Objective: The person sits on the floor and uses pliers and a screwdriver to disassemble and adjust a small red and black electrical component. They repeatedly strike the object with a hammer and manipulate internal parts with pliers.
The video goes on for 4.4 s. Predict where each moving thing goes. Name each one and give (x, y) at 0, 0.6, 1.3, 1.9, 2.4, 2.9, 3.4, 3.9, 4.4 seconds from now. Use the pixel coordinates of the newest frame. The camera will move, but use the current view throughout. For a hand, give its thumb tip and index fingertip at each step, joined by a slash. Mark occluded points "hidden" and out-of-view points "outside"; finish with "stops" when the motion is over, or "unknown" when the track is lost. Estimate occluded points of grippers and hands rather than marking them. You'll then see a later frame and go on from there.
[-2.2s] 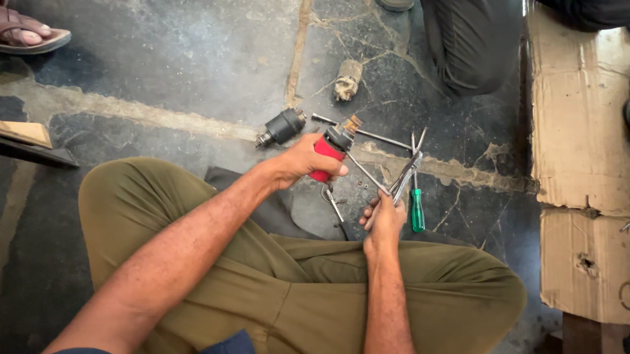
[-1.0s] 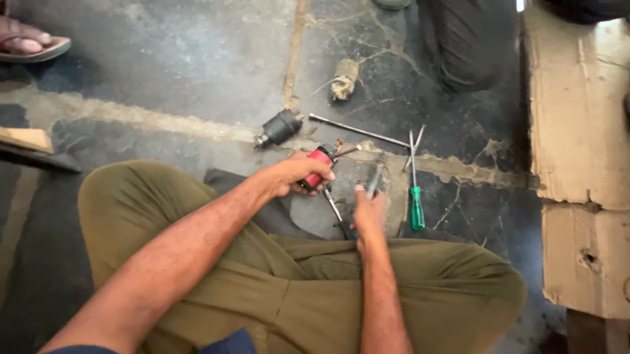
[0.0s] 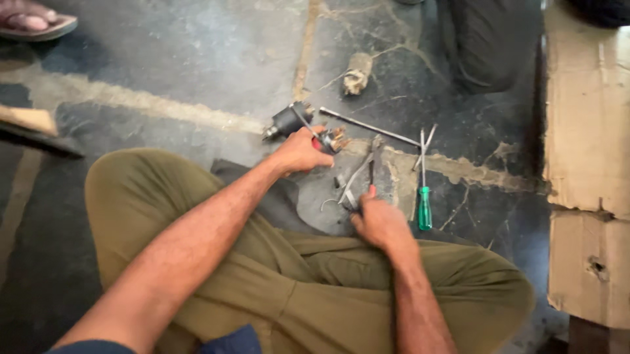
red and black solenoid with long bolt: (325, 143) (328, 148) (339, 158) (343, 158) (339, 179) (338, 214) (342, 186) (338, 176) (327, 226)
black-handled T socket wrench: (352, 203) (388, 203) (400, 186) (402, 181) (405, 187) (418, 198) (411, 190) (401, 195) (420, 223)
left hand: (330, 164)/(325, 139) (330, 172)/(334, 145) (337, 170)/(343, 146) (336, 165)/(341, 144) (335, 196)/(338, 176) (343, 236)/(356, 228) (336, 193)/(339, 177) (331, 177)/(335, 160) (330, 246)/(335, 243)
right hand: (355, 215)/(367, 204) (402, 212)/(393, 194) (428, 184)/(422, 197) (428, 174)/(434, 185) (442, 172)/(448, 186) (470, 168)/(471, 181) (469, 169)/(457, 162) (433, 168)/(435, 182) (488, 192)/(473, 205)

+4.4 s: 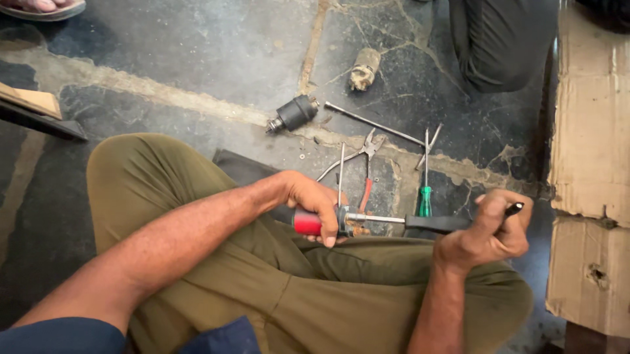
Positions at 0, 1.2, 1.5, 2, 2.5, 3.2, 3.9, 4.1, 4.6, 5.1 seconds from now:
red and black solenoid with long bolt: (327, 222) (334, 182) (323, 240) (331, 199) (325, 221) (334, 185) (319, 147) (321, 137) (329, 120) (324, 114)
pliers with one red handle: (363, 159) (363, 159) (363, 159) (363, 159) (363, 159) (363, 159) (370, 162) (401, 159) (408, 164) (392, 148)
black-handled T socket wrench: (421, 222) (410, 186) (419, 234) (401, 207) (421, 220) (407, 193) (402, 185) stops
left hand: (330, 242)/(335, 239) (330, 211)/(334, 199) (325, 257)/(336, 252) (325, 223)/(331, 208) (335, 243)/(336, 237) (330, 211)/(339, 188) (325, 166)/(314, 150) (338, 148)/(331, 136) (346, 128)/(339, 114) (344, 122)/(335, 106)
right hand: (492, 195)/(476, 207) (497, 175)/(464, 180) (564, 202)/(493, 215) (442, 171)/(439, 184) (518, 201)/(484, 208) (431, 174)/(456, 167) (375, 174)/(375, 181) (408, 167)/(402, 170) (409, 177)/(412, 174) (367, 198)/(371, 178)

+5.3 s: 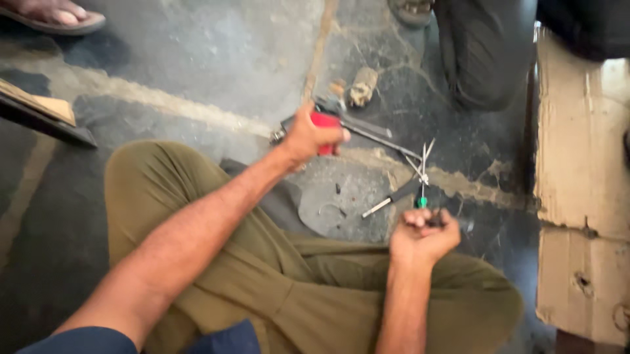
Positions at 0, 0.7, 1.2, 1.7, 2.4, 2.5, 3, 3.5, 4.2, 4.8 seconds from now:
red and black solenoid with long bolt: (327, 122) (331, 123) (326, 140) (325, 134) (330, 120) (334, 123) (331, 114) (316, 98) (322, 133) (339, 130)
pliers with one red handle: (433, 220) (362, 158) (445, 183) (388, 178) (567, 298) (501, 351) (498, 330) (476, 204) (513, 227) (482, 214)
left hand: (347, 137)/(337, 121) (344, 130)/(334, 114) (318, 147)/(321, 121) (325, 149)/(314, 125) (337, 138)/(322, 111) (339, 139)/(324, 109) (339, 128)/(325, 94) (329, 114)/(312, 91) (339, 141)/(331, 136) (347, 150)/(335, 116)
right hand: (433, 198)/(430, 208) (335, 211)/(348, 186) (407, 198)/(419, 192) (369, 193)/(367, 183) (507, 320)/(483, 268) (500, 334)/(465, 278) (494, 337)/(440, 280) (416, 214)/(402, 207) (438, 265)/(465, 227) (460, 233)/(429, 219)

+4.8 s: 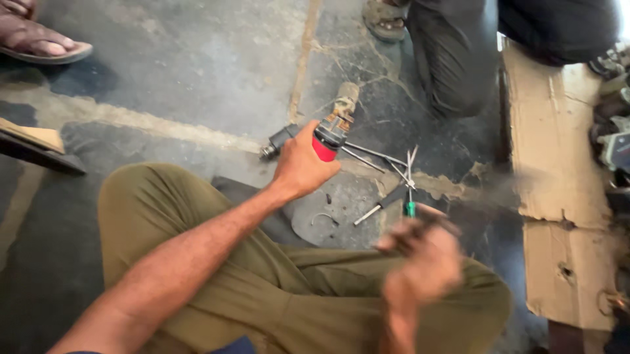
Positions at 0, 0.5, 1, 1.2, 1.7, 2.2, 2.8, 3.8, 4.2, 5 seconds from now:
red and black solenoid with long bolt: (327, 143) (318, 137) (312, 169) (315, 180) (305, 161) (315, 170) (327, 180) (326, 181) (325, 182) (325, 176)
pliers with one red handle: (463, 211) (376, 209) (375, 215) (374, 213) (383, 202) (441, 194) (476, 183) (371, 188) (489, 195) (371, 189)
left hand: (336, 161)/(322, 130) (328, 151)/(316, 121) (329, 162)/(326, 164) (331, 181)/(323, 181) (315, 170)/(303, 159) (318, 142)/(304, 135) (325, 150)/(314, 150) (331, 153)/(320, 144) (324, 153)/(312, 153) (332, 159)/(319, 153)
right hand: (446, 232)/(417, 221) (377, 212)/(353, 218) (369, 219)/(358, 218) (367, 217)/(356, 214) (371, 210)/(356, 218) (380, 231)/(396, 194) (436, 215)/(426, 190) (366, 204)/(356, 226) (432, 236)/(426, 202) (368, 201)/(364, 222)

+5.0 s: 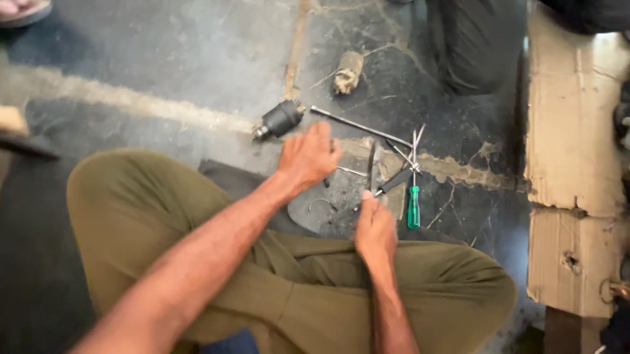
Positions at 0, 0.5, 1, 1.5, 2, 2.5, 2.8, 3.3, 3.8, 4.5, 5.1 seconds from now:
red and black solenoid with long bolt: (323, 157) (323, 153) (318, 149) (323, 153) (332, 160) (334, 161) (336, 161) (340, 161) (337, 161) (333, 160) (302, 172)
pliers with one red handle: (372, 172) (457, 181) (586, 220) (472, 145) (414, 155) (396, 165) (563, 202) (450, 158) (397, 157) (425, 163) (367, 173)
left hand: (331, 139)/(317, 132) (323, 129)/(308, 127) (315, 125)/(301, 126) (320, 130)/(308, 129) (331, 137)/(318, 133) (337, 144)/(325, 136) (336, 142)/(324, 138) (340, 145)/(329, 139) (341, 143)/(328, 135) (341, 143)/(331, 141) (301, 191)/(295, 149)
right hand: (368, 185)/(364, 207) (401, 212)/(389, 211) (516, 247)/(486, 196) (454, 192)/(428, 190) (406, 183)/(390, 198) (385, 186)/(379, 205) (546, 239)/(496, 204) (435, 197)/(412, 206) (385, 184)/(382, 208) (409, 184)/(403, 208) (336, 194)/(334, 198)

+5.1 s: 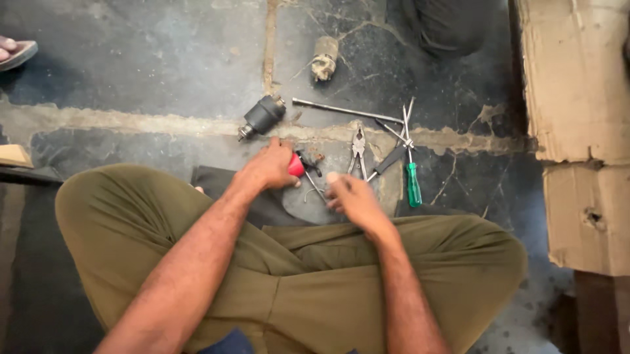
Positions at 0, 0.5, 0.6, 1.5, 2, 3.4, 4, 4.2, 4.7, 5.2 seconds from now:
red and black solenoid with long bolt: (297, 164) (307, 160) (309, 155) (327, 148) (323, 151) (317, 146) (320, 140) stops
left hand: (298, 183)/(287, 142) (310, 179)/(304, 151) (313, 179)/(309, 149) (335, 163)/(326, 138) (336, 168)/(329, 155) (329, 166)/(324, 146) (326, 159)/(318, 137) (324, 156)/(313, 127) (327, 157)/(318, 136) (324, 155)/(314, 133)
right hand: (333, 180)/(334, 185) (321, 178)/(330, 177) (327, 172)/(331, 177) (345, 161)/(348, 177) (342, 161)/(350, 174) (336, 168)/(347, 177) stops

